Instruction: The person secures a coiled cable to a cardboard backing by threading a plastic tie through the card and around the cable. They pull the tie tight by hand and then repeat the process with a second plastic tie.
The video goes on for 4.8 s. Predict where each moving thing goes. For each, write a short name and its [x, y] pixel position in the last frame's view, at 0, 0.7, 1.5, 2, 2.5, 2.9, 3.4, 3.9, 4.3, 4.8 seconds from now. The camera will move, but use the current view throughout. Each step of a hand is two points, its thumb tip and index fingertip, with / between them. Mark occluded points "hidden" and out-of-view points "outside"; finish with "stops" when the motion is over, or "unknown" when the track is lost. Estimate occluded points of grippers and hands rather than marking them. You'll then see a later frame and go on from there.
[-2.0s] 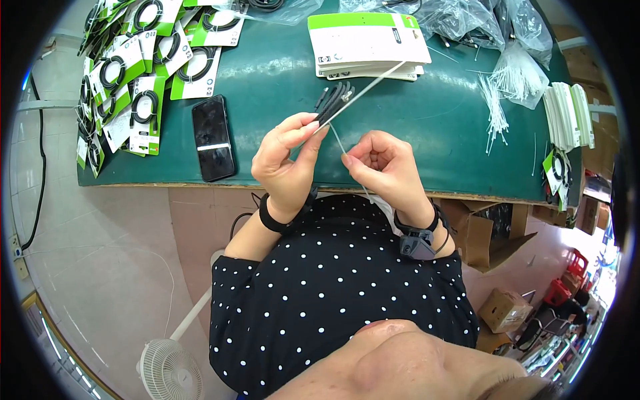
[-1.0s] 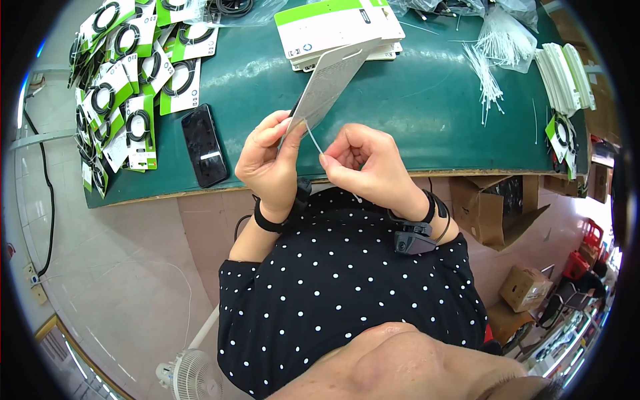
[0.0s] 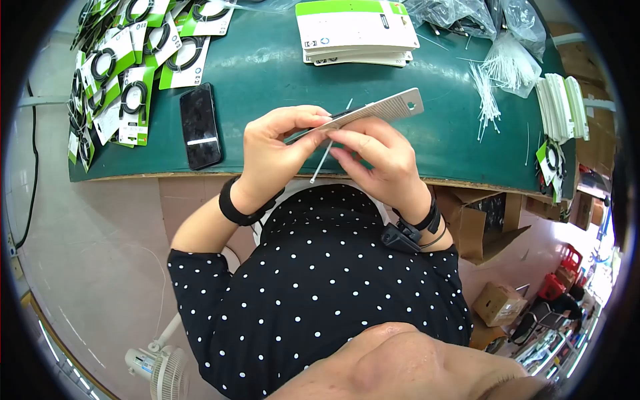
green and white cardboard backing card: [350, 116] [338, 190] [347, 198] [349, 198] [349, 202] [349, 205] [339, 207] [333, 190] [337, 206] hidden
coiled black USB cable: hidden hidden hidden hidden hidden hidden hidden [301, 192] [336, 199] hidden
white plastic zip tie: [331, 143] [333, 157] [348, 163] [349, 170] [347, 178] [345, 181] [342, 180] [311, 167] [321, 170] [336, 164]
left hand: [322, 133]/[324, 116] [333, 171]/[332, 162] [340, 186]/[339, 174] [345, 185]/[344, 174] [348, 188]/[342, 179] [349, 189]/[340, 182] [341, 186]/[334, 178] [315, 198]/[310, 193] [320, 208]/[314, 204] unknown
right hand: [340, 143]/[336, 133] [348, 157]/[335, 138] [359, 165]/[352, 157] [356, 177]/[353, 170] [357, 185]/[354, 177] [358, 187]/[354, 179] [358, 183]/[350, 173] [360, 167]/[356, 165] [338, 178]/[337, 178] [331, 172]/[329, 173]

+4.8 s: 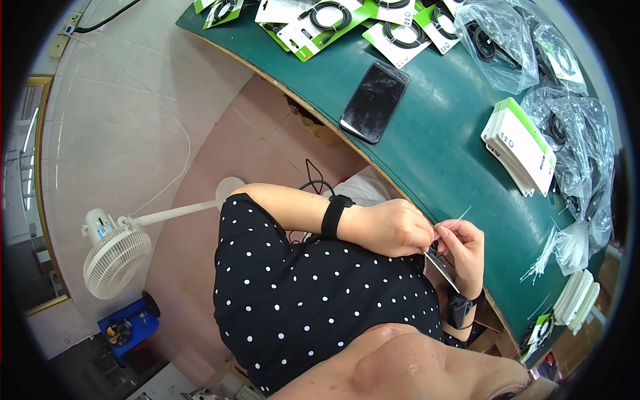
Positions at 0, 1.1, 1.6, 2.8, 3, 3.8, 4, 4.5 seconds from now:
green and white cardboard backing card: hidden [429, 261] [423, 275] stops
coiled black USB cable: hidden [430, 242] [426, 256] stops
white plastic zip tie: [448, 226] [447, 243] [434, 256] [425, 261] stops
right hand: [441, 229]/[437, 228] [448, 239]/[454, 238] [436, 254]/[445, 252] [433, 268]/[437, 260] stops

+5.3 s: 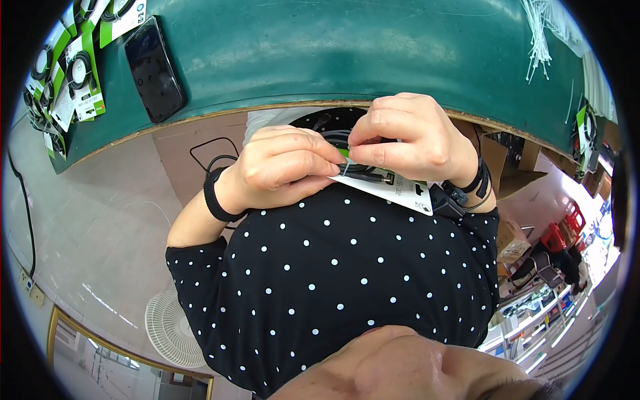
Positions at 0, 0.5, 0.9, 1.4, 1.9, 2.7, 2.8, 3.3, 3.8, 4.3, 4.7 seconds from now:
white plastic zip tie: [348, 164] [350, 171] [350, 173] [348, 171] [348, 169] [345, 167] [346, 165] [347, 160] [354, 131] [344, 167] [345, 168]
right hand: [369, 159]/[360, 150] [375, 172]/[363, 160] [377, 174]/[366, 164] [374, 174]/[363, 161] [369, 166]/[358, 157] [363, 156]/[357, 152] [361, 154]/[357, 150] [359, 146]/[356, 145] [361, 122]/[358, 119] [364, 157]/[357, 152] [371, 164]/[363, 152]

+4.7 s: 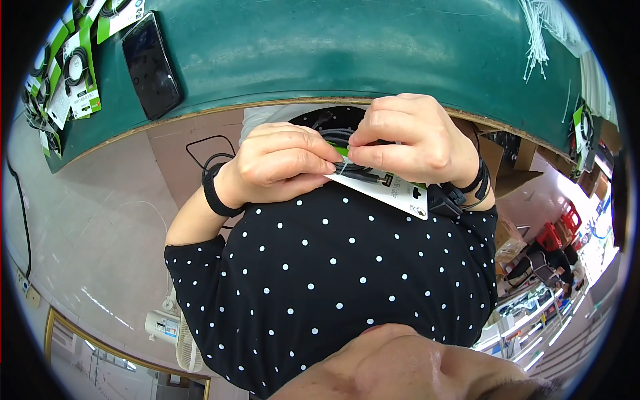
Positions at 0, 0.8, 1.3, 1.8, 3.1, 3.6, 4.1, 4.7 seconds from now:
green and white cardboard backing card: [352, 182] [352, 185] [354, 173] [351, 168] [348, 157] [347, 154] [348, 157] [347, 160]
white plastic zip tie: [344, 165] [344, 170] [340, 157] [340, 156] [336, 149] [333, 147] [335, 149] [332, 159]
left hand: [327, 175]/[326, 167] [328, 176]/[329, 170] [328, 167]/[326, 160] [328, 165]/[325, 155] [328, 158]/[324, 146] [326, 156]/[322, 144] [327, 158]/[322, 147] [323, 159]/[321, 149]
right hand: [370, 161]/[361, 149] [374, 170]/[362, 160] [360, 153]/[350, 146] [359, 148]/[349, 145] [353, 139]/[344, 138] [345, 140]/[346, 138] [349, 140]/[343, 135] [351, 143]/[348, 140]

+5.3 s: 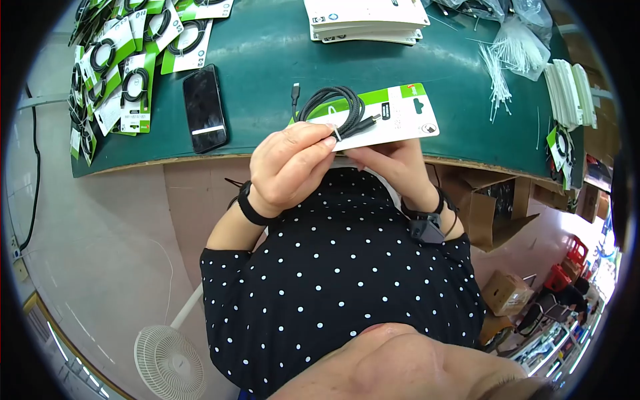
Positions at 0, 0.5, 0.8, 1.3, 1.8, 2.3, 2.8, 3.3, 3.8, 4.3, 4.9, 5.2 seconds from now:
green and white cardboard backing card: [362, 120] [357, 116] [361, 120] [363, 129] [363, 128] [363, 128] [364, 129] [362, 131] [361, 132] [364, 132] [365, 137] [364, 139]
coiled black USB cable: [331, 112] [329, 111] [330, 113] [335, 119] [342, 123] [353, 128] [359, 127] [360, 133] [360, 131] [362, 131] stops
white plastic zip tie: [337, 132] [344, 151] [345, 151] [355, 157] [362, 158] [371, 145] [370, 147] [370, 148] [370, 148] [371, 149] [369, 154] [367, 156]
left hand: [328, 144]/[329, 140] [326, 136]/[325, 131] [329, 142]/[330, 139] [333, 150]/[335, 146] [348, 154]/[354, 146] [337, 147]/[321, 134] [341, 126]/[338, 113] [340, 126]/[345, 109] [343, 130]/[345, 108] [345, 127]/[345, 112] stops
right hand: [349, 155]/[347, 137] [351, 172]/[348, 163] [348, 168]/[346, 167] [361, 170]/[359, 168] [368, 164]/[364, 169] [394, 137]/[402, 134] [372, 119]/[373, 107] [370, 122]/[367, 108] [371, 121]/[369, 109] [370, 116]/[367, 100] stops

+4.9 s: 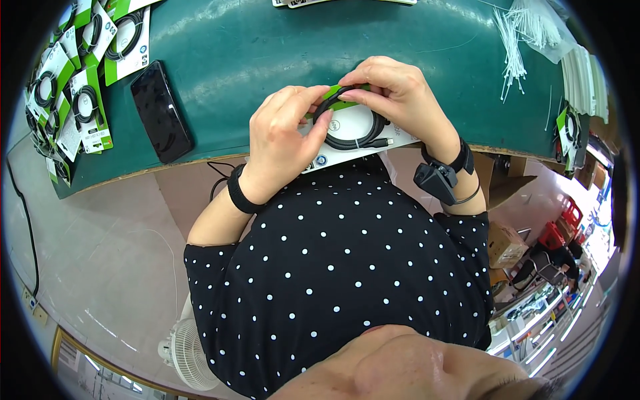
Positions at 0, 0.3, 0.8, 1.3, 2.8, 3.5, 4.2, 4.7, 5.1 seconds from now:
green and white cardboard backing card: [352, 124] [350, 126] [352, 126] [348, 144] [342, 174] [343, 174] [338, 159] [330, 110] [327, 117]
coiled black USB cable: [349, 119] [348, 122] [352, 123] [349, 141] [341, 174] [343, 173] [335, 164] [326, 120] [325, 125]
white plastic zip tie: [357, 144] [355, 148] [355, 148] [356, 164] [352, 190] [351, 192] [346, 182] [349, 137] [351, 141]
left hand: [324, 112]/[326, 92] [326, 112]/[324, 98] [326, 111]/[326, 103] [326, 134]/[319, 122] [333, 170]/[332, 154] [333, 168]/[331, 156] [320, 156]/[321, 146] [300, 118]/[301, 103] [303, 119]/[303, 102]
right hand: [348, 95]/[345, 83] [352, 94]/[350, 83] [364, 104]/[365, 89] [354, 121]/[360, 113] [354, 161]/[349, 155] [349, 154]/[348, 140] [347, 151]/[345, 137] [356, 102]/[358, 89] [344, 103]/[338, 86]

